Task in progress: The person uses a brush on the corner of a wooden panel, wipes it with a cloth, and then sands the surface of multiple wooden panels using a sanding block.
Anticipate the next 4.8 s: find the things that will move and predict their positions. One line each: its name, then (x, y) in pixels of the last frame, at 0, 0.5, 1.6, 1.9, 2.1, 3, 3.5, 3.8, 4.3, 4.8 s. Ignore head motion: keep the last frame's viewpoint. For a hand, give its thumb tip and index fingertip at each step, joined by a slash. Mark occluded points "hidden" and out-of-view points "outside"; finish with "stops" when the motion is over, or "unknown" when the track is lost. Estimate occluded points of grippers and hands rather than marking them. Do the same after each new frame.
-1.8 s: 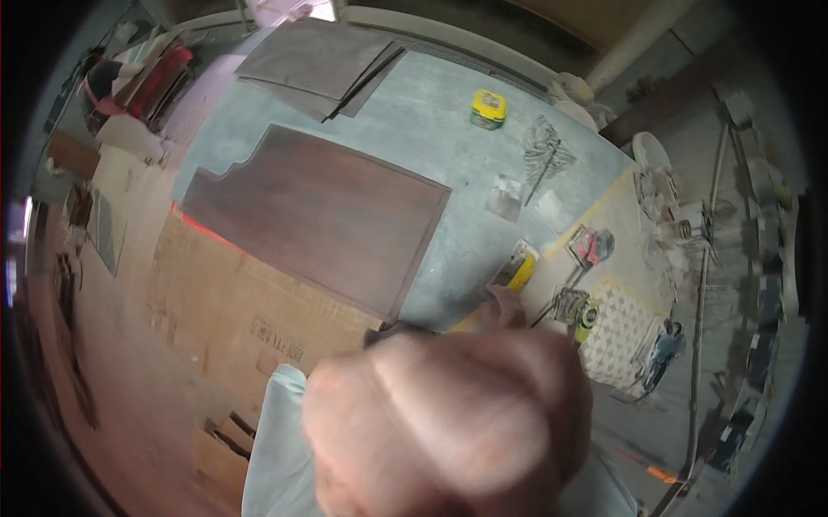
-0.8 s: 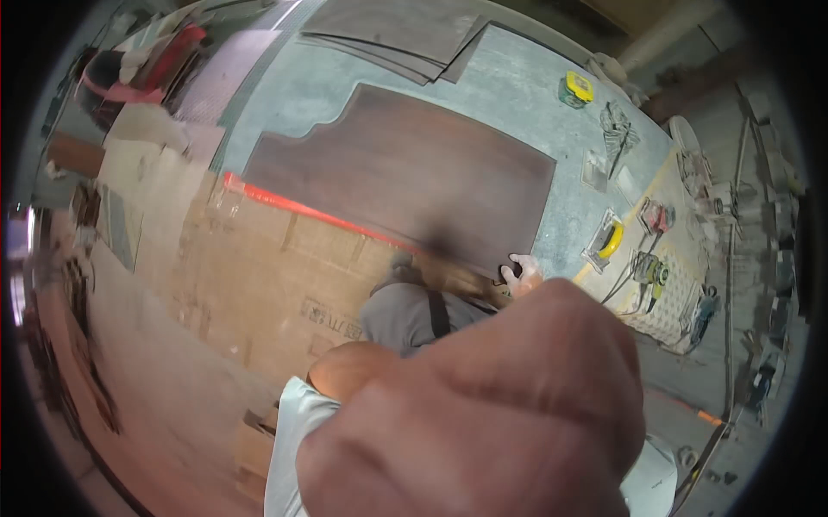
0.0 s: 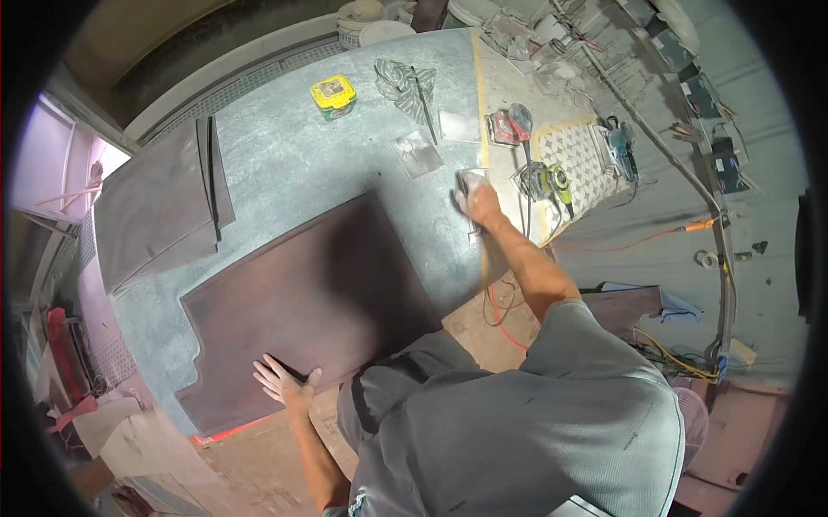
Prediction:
notched brown wooden panel: (308, 308) (308, 308) (308, 308) (308, 308) (308, 308) (268, 330) (249, 355) (241, 360) (240, 363) (275, 320)
worn grey sanding block: (418, 154) (409, 153) (386, 155) (386, 155) (383, 155) (219, 361) (219, 388) (207, 390) (213, 409) (249, 330)
left hand: (321, 370)/(263, 355) (328, 376)/(264, 366) (327, 375)/(267, 361) (328, 378)/(266, 366) (330, 375)/(267, 362) (228, 407)/(216, 423) (218, 419)/(210, 430) (220, 422)/(215, 433) (220, 429)/(217, 435) (222, 422)/(223, 436)
right hand: (456, 192)/(461, 176) (436, 168)/(423, 149) (451, 138)/(450, 130) (415, 165)/(402, 132) (396, 164)/(383, 138) (235, 372)/(204, 357) (230, 398)/(203, 388) (216, 405)/(190, 394) (224, 422)/(203, 420) (250, 353)/(226, 332)

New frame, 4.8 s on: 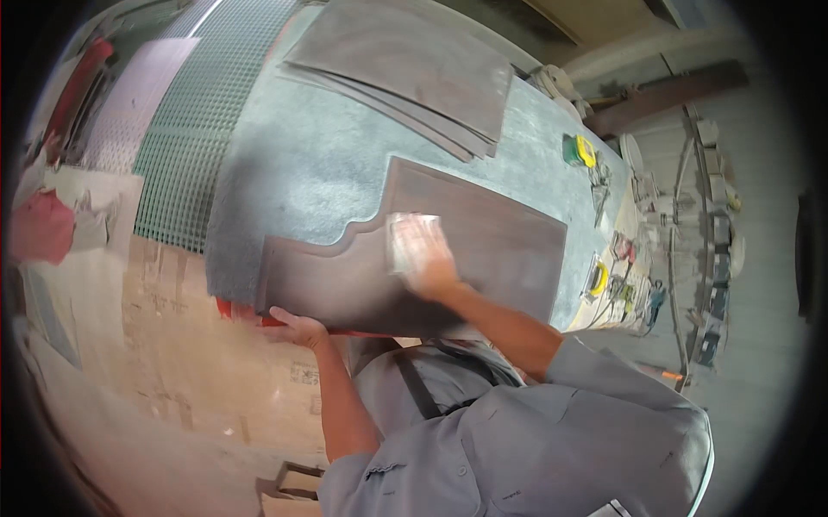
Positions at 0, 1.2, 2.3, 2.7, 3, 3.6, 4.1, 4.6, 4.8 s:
notched brown wooden panel: (446, 252) (432, 263) (472, 354) (530, 380) (547, 431) (552, 449) (567, 427) (581, 426) (596, 394)
worn grey sanding block: (414, 242) (595, 234) stops
left hand: (270, 310)/(247, 326) (332, 308)/(338, 305) (380, 307)/(396, 301) (516, 334)/(514, 342) (545, 396)/(535, 405) (555, 423)/(545, 423) (572, 411)/(565, 413) (582, 403)/(577, 407) (589, 413)/(582, 416)
right hand: (404, 263)/(405, 227) (584, 234)/(602, 224) (566, 365)/(580, 358) (565, 426)/(564, 434) (530, 475)/(527, 466) (521, 476)/(524, 471) (530, 450)/(529, 445) (546, 445)/(544, 443) (552, 444)/(549, 441)

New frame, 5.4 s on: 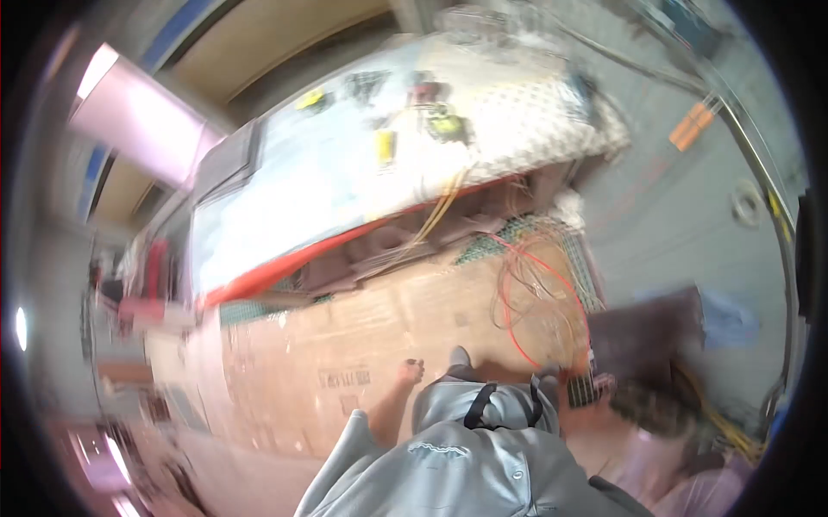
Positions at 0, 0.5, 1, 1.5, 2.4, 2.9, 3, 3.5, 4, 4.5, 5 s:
rectangular brown wooden panel: (222, 162) (222, 162) (222, 162) (222, 162) (247, 256) (240, 253) (245, 252) (245, 253) (247, 248) (235, 248) (229, 252)
worn grey sanding block: (359, 127) (359, 127) (359, 127) (359, 127) (359, 127) (359, 127) (359, 127) (357, 138) (396, 127) (307, 227) (216, 248)
white sanding block: (365, 111) (365, 111) (365, 111) (365, 111) (365, 111) (395, 120) (403, 107) (352, 128) stops
left hand: (425, 359)/(424, 360) (365, 419)/(374, 416) (246, 312)/(252, 312) (214, 211)/(223, 213) (244, 292)/(253, 294) (240, 294)/(241, 303) (245, 293)/(246, 302) (245, 293)/(245, 302) (255, 283)/(259, 295) (221, 284)/(214, 289) (221, 286)/(207, 270)
right hand: (558, 399)/(554, 403) (459, 263)/(460, 268) (324, 238)/(331, 237) (320, 239)/(328, 241) (356, 178)/(360, 181) (392, 122)/(410, 119) (399, 114)/(412, 108) (360, 126)/(366, 126) (391, 127)/(397, 125) (308, 235)/(307, 217) (217, 252)/(213, 237)

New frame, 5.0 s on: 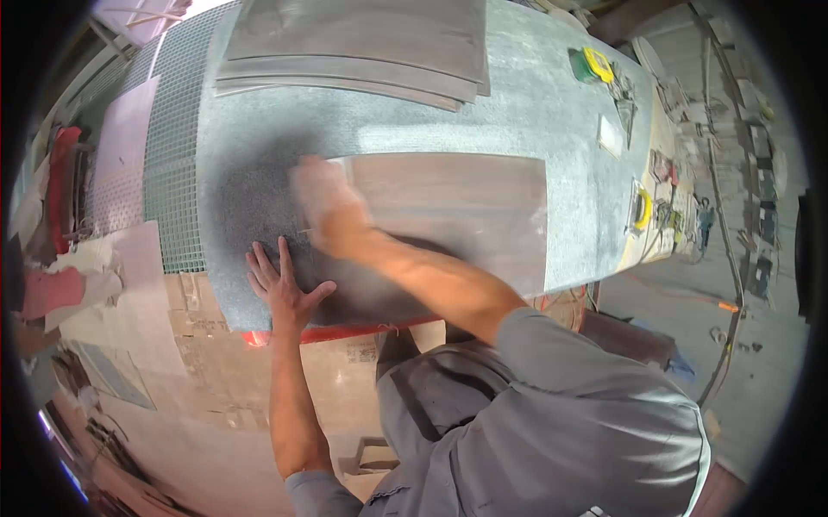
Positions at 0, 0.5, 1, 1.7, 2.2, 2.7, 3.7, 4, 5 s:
rectangular brown wooden panel: (427, 233) (427, 233) (427, 233) (427, 233) (427, 233) (411, 242) (420, 232) (419, 233) (467, 210)
worn grey sanding block: (323, 191) (353, 204) (406, 236) (530, 261) (502, 297) (366, 287) (309, 249) (577, 247) (558, 199)
left hand: (335, 285)/(281, 238) (328, 286)/(282, 241) (311, 282)/(277, 245) (313, 275)/(279, 237) (306, 272)/(278, 239) (286, 261)/(276, 236) (270, 261)/(278, 238) (307, 276)/(276, 251) (341, 215)/(311, 211)
right hand: (336, 208)/(329, 167) (347, 215)/(354, 172) (423, 235)/(449, 199) (504, 259)/(526, 235) (470, 307)/(473, 282) (342, 315)/(331, 275) (316, 271)/(303, 232) (561, 247)/(573, 230) (565, 188)/(540, 191)

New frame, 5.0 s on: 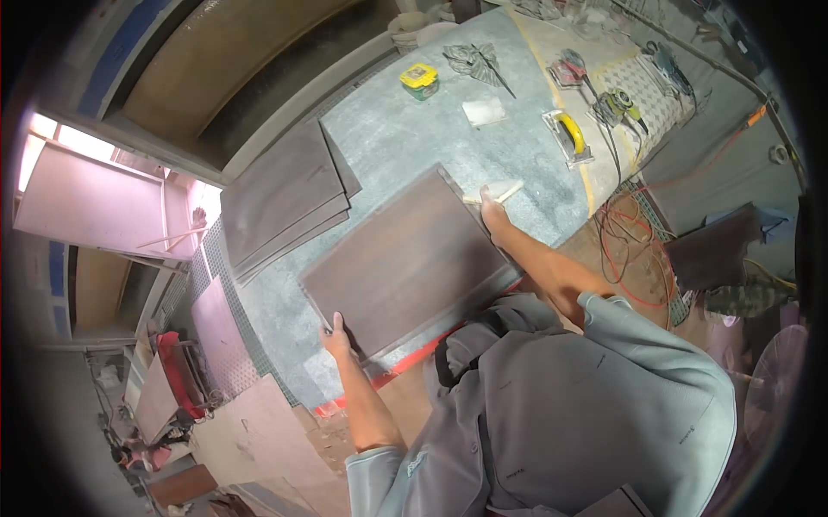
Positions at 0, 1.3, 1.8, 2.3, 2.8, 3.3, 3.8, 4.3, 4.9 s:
worn grey sanding block: (493, 194) hidden (522, 171) stops
white sanding block: (484, 112) (455, 131) (497, 280) (475, 231) (464, 216) (451, 211) (498, 268) (507, 271) (453, 195)
left hand: (340, 310)/(328, 315) (399, 278)/(359, 267) (484, 274)/(487, 265) (445, 254)/(417, 235) (443, 262)/(414, 240) (431, 260)/(406, 241) (425, 249)/(401, 231) (438, 246)/(411, 227) (442, 252)/(416, 232)
right hand: (485, 183)/(483, 197) (465, 147)/(465, 138) (493, 300)/(487, 265) (480, 253)/(480, 224) (471, 243)/(469, 214) (442, 226)/(444, 195) (481, 278)/(485, 248) (497, 285)/(500, 257) (458, 227)/(458, 195)

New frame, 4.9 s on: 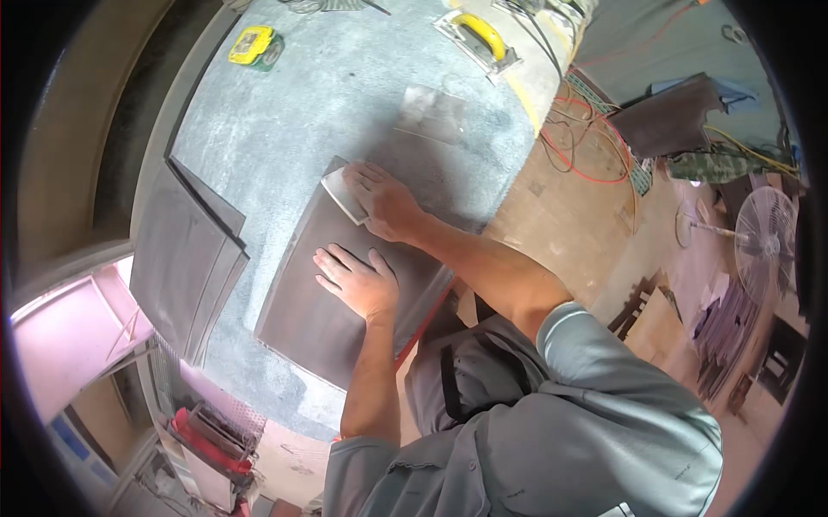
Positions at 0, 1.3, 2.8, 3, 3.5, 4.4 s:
white sanding block: (349, 191) (363, 206) (288, 303) (313, 276) (276, 342) (359, 163)
left hand: (369, 255)/(329, 248) (359, 254)/(323, 248) (317, 338)/(307, 367) stops
right hand: (373, 219)/(356, 182) (372, 228)/(363, 193) (324, 293)/(284, 292) (332, 265)/(299, 269) (293, 329)/(264, 337) (372, 182)/(335, 185)

